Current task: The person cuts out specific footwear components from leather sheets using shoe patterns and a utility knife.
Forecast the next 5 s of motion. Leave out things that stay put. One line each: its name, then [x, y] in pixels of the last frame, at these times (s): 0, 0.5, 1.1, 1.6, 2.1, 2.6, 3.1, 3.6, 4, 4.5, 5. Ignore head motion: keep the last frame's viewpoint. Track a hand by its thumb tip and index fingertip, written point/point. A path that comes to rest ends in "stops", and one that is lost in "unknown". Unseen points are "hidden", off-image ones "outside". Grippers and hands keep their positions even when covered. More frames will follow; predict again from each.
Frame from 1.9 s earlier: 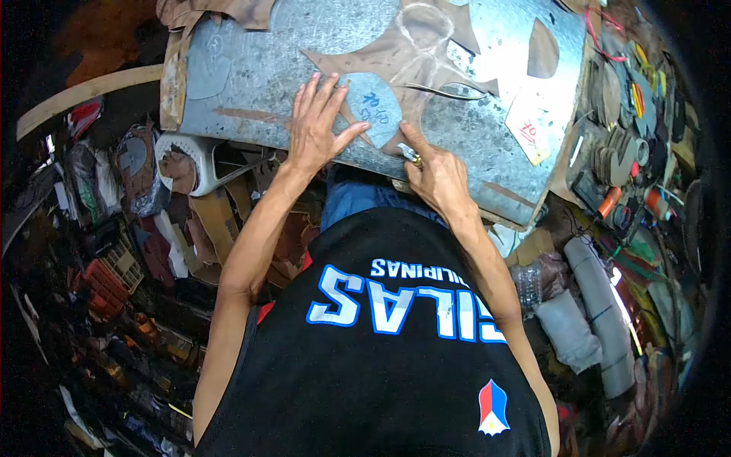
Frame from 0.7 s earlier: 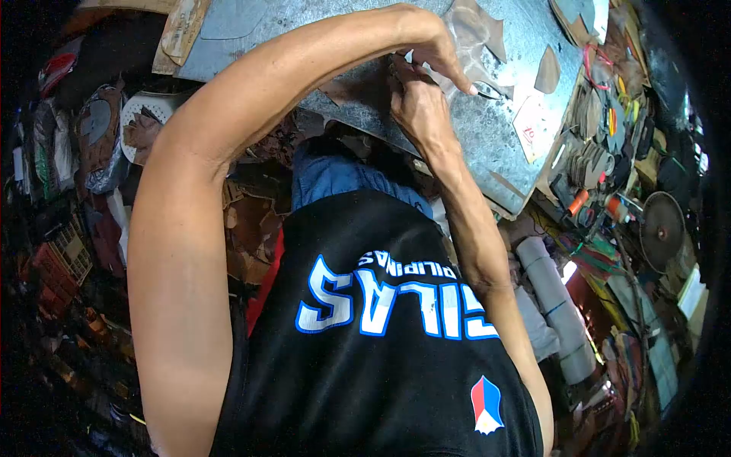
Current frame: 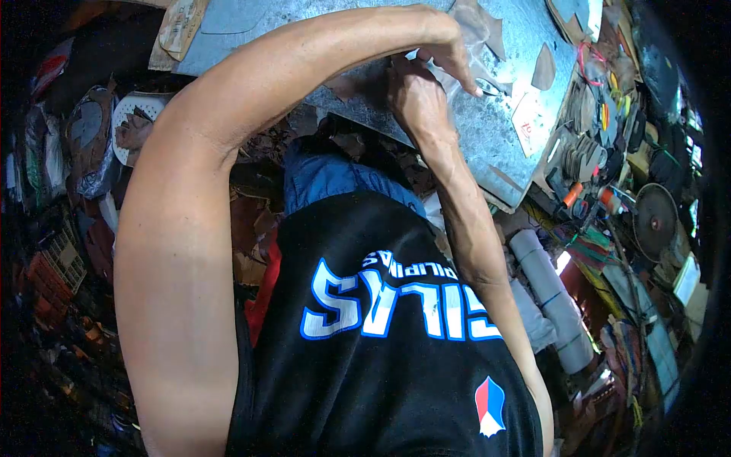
metal utility knife: [392, 66] [396, 84] [402, 101] [417, 127] [472, 83] [404, 46] [406, 46] [436, 54] [442, 66] [446, 84] [452, 101]
right hand: [394, 79]/[395, 63] [404, 104]/[401, 81] [414, 119]/[411, 99] [424, 134]/[421, 118] [476, 97]/[476, 80] [421, 49]/[410, 39] [423, 50]/[412, 41] [445, 60]/[438, 50] [451, 71]/[445, 60] [450, 91]/[449, 81] [456, 108]/[455, 97]

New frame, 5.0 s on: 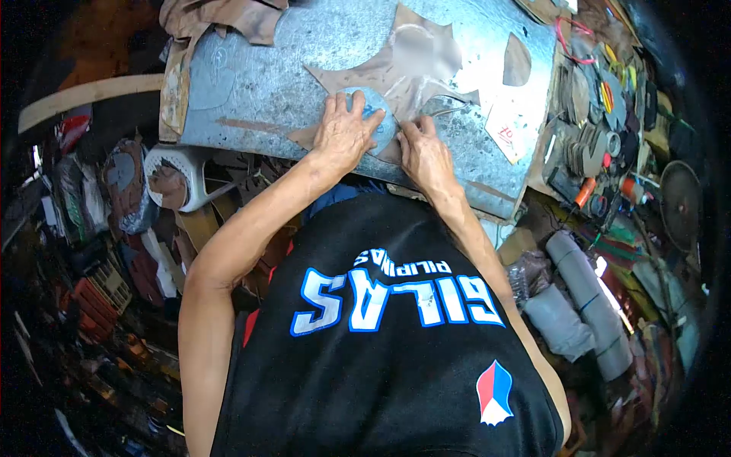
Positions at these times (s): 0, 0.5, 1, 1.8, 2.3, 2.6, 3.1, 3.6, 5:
half-oval shoe pattern template: [380, 119] [380, 119] [380, 119] [380, 119] [364, 107] [403, 112] [464, 127] stops
metal utility knife: [401, 129] [395, 151] [384, 157] [364, 181] [367, 136] [419, 137] [393, 141] [387, 117] [549, 71]
brown leather remnant with white circle mark: [407, 78] [407, 78] [407, 78] [407, 78] [407, 78] [407, 78] [387, 82] [396, 74] [407, 95]
half-oval brown leather piece: hidden hidden hidden hidden hidden [361, 111] [361, 111] [365, 112] [518, 64]
left hand: [373, 139]/[382, 110] [371, 142]/[383, 111] [372, 143]/[383, 111] [374, 141]/[381, 107] [336, 89]/[343, 63] [332, 79]/[341, 58] [355, 78]/[347, 64] [356, 71]/[354, 76] [356, 51]/[341, 25]
right hand: [405, 135]/[405, 125] [398, 152]/[401, 147] [387, 158]/[391, 160] [363, 175]/[368, 181] [362, 135]/[387, 111] [404, 132]/[412, 127] [383, 143]/[399, 124] [376, 122]/[394, 95] [547, 77]/[553, 67]

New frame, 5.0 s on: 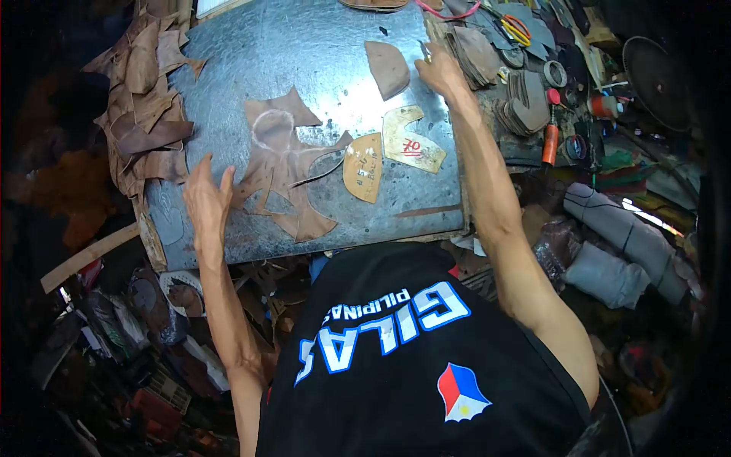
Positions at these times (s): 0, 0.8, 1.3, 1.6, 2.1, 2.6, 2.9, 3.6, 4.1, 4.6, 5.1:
metal utility knife: [426, 51] [490, 109] [492, 129] stops
half-oval brown leather piece: [388, 69] [393, 81] [360, 81] [363, 78] [362, 77] [363, 71] [362, 74] [388, 101] [367, 99] [368, 104] [396, 93]
white marking pen: hidden hidden [444, 86] [392, 77] [391, 81] [392, 81] [408, 72] hidden hidden hidden hidden
left hand: [227, 168]/[207, 154] [381, 60]/[396, 46] [355, 98]/[344, 67] [358, 98]/[354, 75] [358, 99]/[356, 77] [351, 78]/[344, 77] [351, 75]/[341, 79] [372, 95]/[386, 83] [352, 103]/[356, 92] [354, 106]/[360, 93] [386, 98]/[390, 87]
right hand: [421, 61]/[426, 45] [478, 126]/[485, 115] [435, 86]/[431, 85] [393, 78]/[388, 74] [396, 78]/[389, 76] [396, 80]/[388, 79] [415, 67]/[403, 69] [417, 112]/[419, 96] [390, 104]/[399, 81] [388, 106]/[387, 93] [412, 112]/[410, 108]

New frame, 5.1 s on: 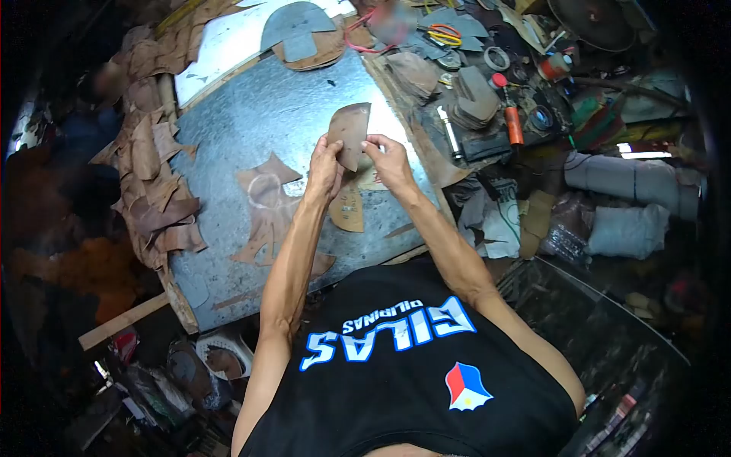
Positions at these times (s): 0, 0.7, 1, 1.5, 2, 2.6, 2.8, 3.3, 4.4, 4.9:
brown leather remnant with white circle mark: [270, 217] [270, 217] [270, 217] [270, 217] [274, 252] [473, 320] [453, 329] [490, 290] [487, 256] [514, 244]
half-oval brown leather piece: [348, 134] [418, 72] stops
left hand: [340, 140]/[343, 130] [302, 194]/[293, 184] [288, 212]/[282, 202] [249, 248]/[234, 235] [254, 254]/[241, 238] [264, 242]/[251, 218] [278, 251]/[271, 229] [380, 281]/[376, 267] [390, 279]/[377, 263] [404, 279]/[395, 257]
right hand: [364, 145]/[364, 141] [426, 69]/[426, 69] [426, 68]/[429, 67] [354, 156]/[353, 146] [284, 209]/[290, 205] [497, 322]/[493, 315] [484, 324]/[482, 325] [493, 275]/[493, 279] [491, 259]/[490, 260] [510, 249]/[507, 247]

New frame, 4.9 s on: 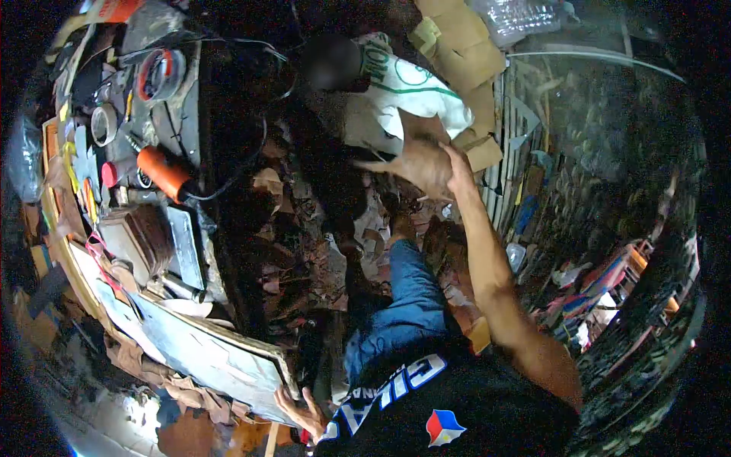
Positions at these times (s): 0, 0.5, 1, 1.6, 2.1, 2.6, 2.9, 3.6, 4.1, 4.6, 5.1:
brown leather remnant with white circle mark: [421, 162] [303, 294] [307, 292] [344, 290] [445, 183] [391, 175] [412, 234] hidden hidden hidden hidden
white sack with green print: [405, 97] [431, 121] [387, 81] [371, 92] [376, 130] [391, 147] [392, 141] [391, 141] [385, 151] [374, 97] [397, 86]
left hand: [304, 389]/[279, 388] [345, 366]/[362, 357] [338, 348]/[347, 335] [357, 282]/[359, 276] [338, 260]/[353, 259] [392, 278]/[383, 281] [389, 254]/[387, 247] [362, 271]/[365, 265] [284, 192]/[271, 188] [224, 185]/[212, 163] [293, 168]/[265, 141]
right hand: [442, 142]/[436, 140] [312, 238]/[315, 238] [310, 251]/[308, 246] [349, 241]/[343, 233] [431, 145]/[433, 142] [378, 130]/[387, 125] [387, 181]/[388, 168] [426, 101]/[449, 81] [473, 154]/[471, 134] outside [404, 26]/[413, 9]

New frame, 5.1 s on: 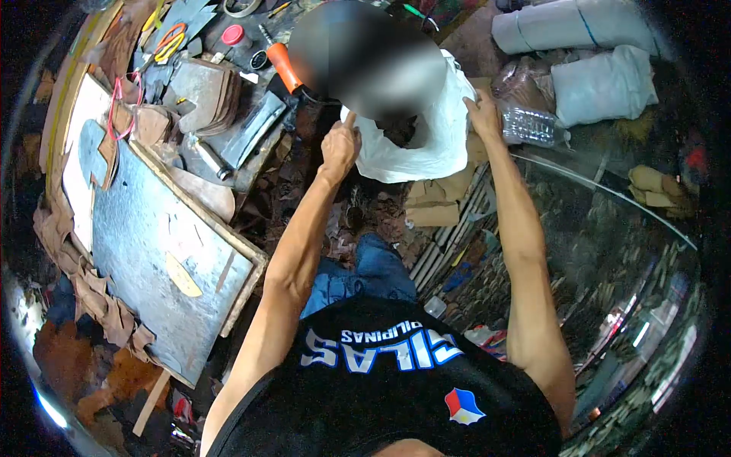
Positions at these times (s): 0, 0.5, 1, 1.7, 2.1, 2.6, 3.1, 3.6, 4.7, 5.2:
white marking pen: hidden hidden hidden hidden [189, 139] [206, 172] stops
white sack with green print: [413, 131] [422, 110] [436, 103] stops
large brown leather sheet: [119, 46] [119, 46] [119, 46] [119, 46] [119, 46] [124, 45] [81, 67] hidden [151, 298] [163, 305]
pink string loop: [121, 109] [121, 109] [121, 109] [121, 109] [121, 109] [121, 109] [55, 133] hidden [89, 219] [84, 167]
left hand: [355, 132]/[351, 105] [322, 249]/[317, 219] [201, 301]/[182, 287] [191, 295]/[175, 281] [183, 281]/[167, 269] stops
right hand: [465, 98]/[473, 91] [454, 213]/[449, 211] [184, 262]/[174, 243] [170, 218]/[174, 205] [166, 170]/[168, 161] [140, 49]/[141, 50] [65, 63]/[65, 59] unknown

